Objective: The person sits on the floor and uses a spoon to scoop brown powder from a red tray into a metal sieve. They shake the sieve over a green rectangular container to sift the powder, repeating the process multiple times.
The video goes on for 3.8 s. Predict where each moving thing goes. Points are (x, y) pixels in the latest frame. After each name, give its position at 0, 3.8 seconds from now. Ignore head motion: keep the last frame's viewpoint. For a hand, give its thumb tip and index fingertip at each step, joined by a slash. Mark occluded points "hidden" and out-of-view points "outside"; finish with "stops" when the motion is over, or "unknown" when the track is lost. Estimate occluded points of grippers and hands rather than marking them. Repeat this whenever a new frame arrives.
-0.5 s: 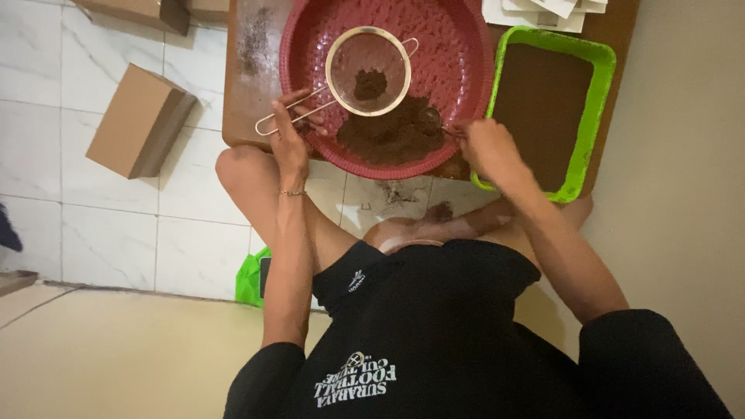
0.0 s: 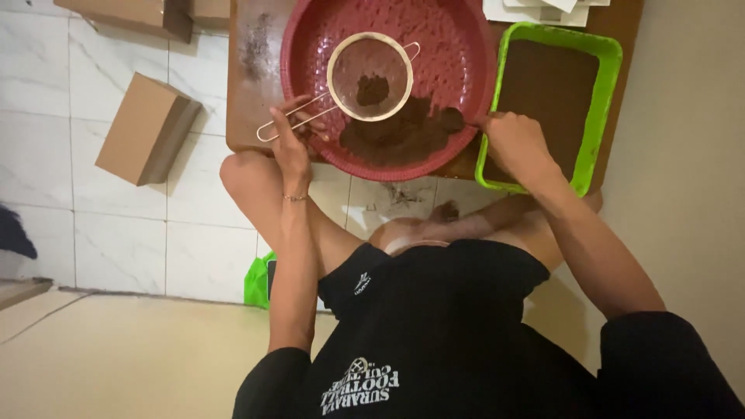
left hand: (267, 111)/(305, 95) (305, 133)/(322, 124)

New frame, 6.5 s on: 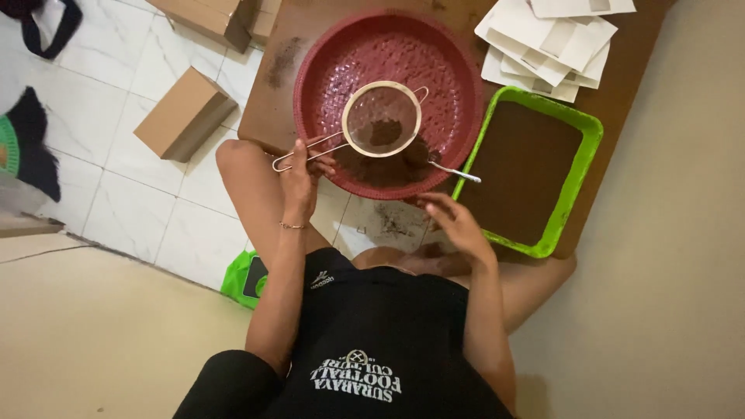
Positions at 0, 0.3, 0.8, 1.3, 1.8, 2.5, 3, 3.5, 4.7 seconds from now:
metal sieve with wire handle: (381, 119) (392, 124) (399, 134) (422, 114) (427, 123) (477, 146) (519, 166) (524, 166) (554, 149)
left hand: (298, 141)/(321, 141) (305, 135)/(331, 149) (323, 151)/(328, 145) (333, 159)/(311, 117) (352, 97)/(366, 117) (402, 106)/(411, 124) (454, 114)/(460, 136) (461, 112)/(465, 135) (496, 83)/(502, 104)
right hand: (427, 208)/(423, 195) (444, 118)/(439, 110) (448, 114)/(438, 123) (482, 105)/(468, 117) (483, 117)/(470, 126) (524, 176)/(553, 139) (558, 200)/(600, 167) (567, 197)/(607, 164) (606, 168)/(638, 147)

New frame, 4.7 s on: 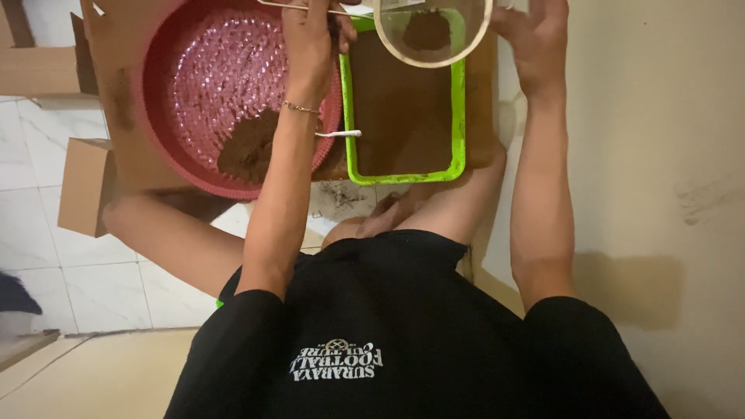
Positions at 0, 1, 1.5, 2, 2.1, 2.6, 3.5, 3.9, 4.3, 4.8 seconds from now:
metal sieve with wire handle: (432, 20) (443, 20) (446, 25) (445, 33) (442, 33) (440, 44) (408, 64) (388, 59) (385, 50) (395, 54)
left hand: outside/(348, 1) outside outside/(369, 6) (341, 2)/(366, 17) (339, 3)/(367, 17) (336, 7)/(360, 23) (306, 42)/(326, 60) (281, 45)/(310, 59) (279, 39)/(303, 62) (281, 37)/(311, 59)
right hand: (498, 8)/outside (512, 15)/outside (519, 24)/outside (493, 54)/outside (491, 54)/outside (497, 57)/outside (463, 80)/(490, 18) (441, 77)/(467, 9) (439, 69)/outside (444, 71)/outside

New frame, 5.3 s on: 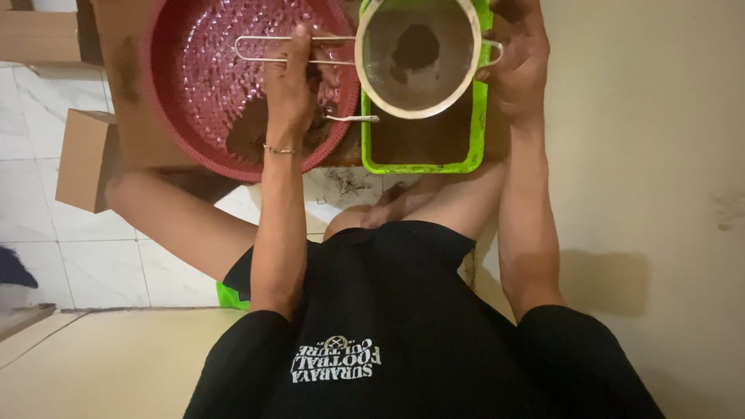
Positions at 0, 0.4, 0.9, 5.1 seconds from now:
metal sieve with wire handle: (417, 55) (419, 50) (422, 36) (423, 14)
left hand: (297, 28)/(334, 43) (300, 25)/(338, 39) (301, 13)/(332, 38) outside/(335, 2)
right hand: (468, 76)/outside (470, 66)/outside (482, 40)/outside unknown

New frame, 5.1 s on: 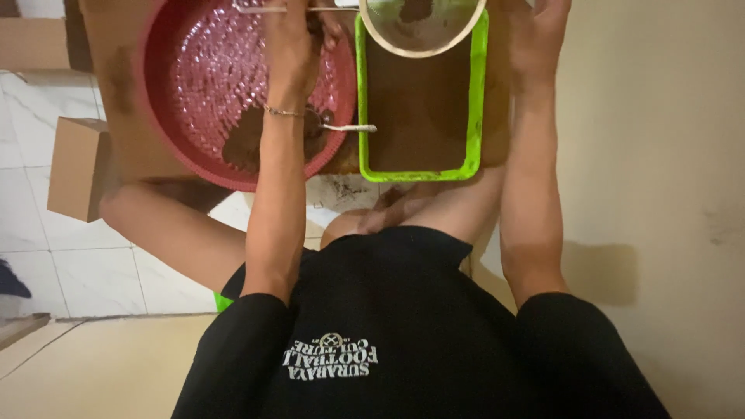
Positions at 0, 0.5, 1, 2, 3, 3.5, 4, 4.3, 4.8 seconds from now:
metal sieve with wire handle: (421, 14) (435, 25) (445, 23) (436, 11) (446, 18) (451, 26) (459, 34) (463, 34) (434, 63)
left hand: outside/(331, 3) outside/(345, 5) outside/(362, 4) outside/(358, 1) outside/(366, 7) outside/(372, 10) outside/(377, 8) outside/(378, 12) (339, 53)/(361, 80)

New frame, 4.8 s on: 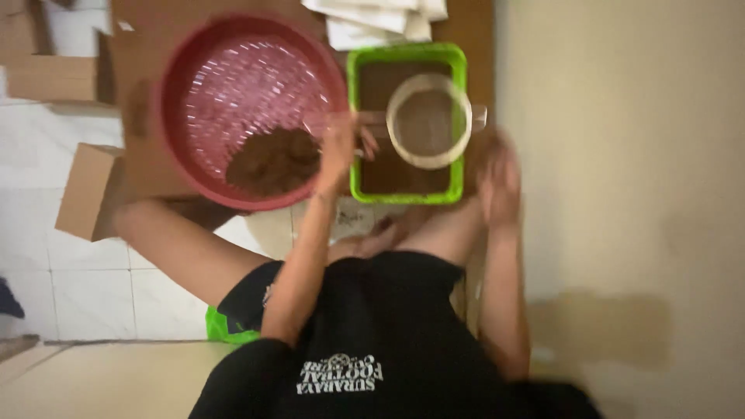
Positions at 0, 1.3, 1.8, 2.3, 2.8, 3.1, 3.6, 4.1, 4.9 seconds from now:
metal sieve with wire handle: (428, 121) (389, 118) (332, 130) (242, 135) (218, 115) (225, 117) (220, 123) (224, 128) (229, 117)
metal spoon: (339, 156) (339, 156) (339, 156) (339, 156) (339, 156) (339, 156) (340, 145) (323, 157) (322, 128)
left hand: (349, 108)/(366, 131) (316, 145)/(337, 152) (256, 159)/(276, 171) (166, 157)/(190, 170) (152, 150)/(188, 163) (158, 145)/(195, 161) (157, 149)/(190, 163) (157, 151)/(195, 167) (149, 133)/(178, 140)
right hand: (495, 156)/(502, 135) (413, 196)/(410, 179) (375, 197)/(377, 176) (346, 170)/(357, 140) (361, 171)/(379, 142) (364, 164)/(378, 142) (374, 150)/(383, 142) (353, 159)/(361, 158) (369, 142)/(367, 129)

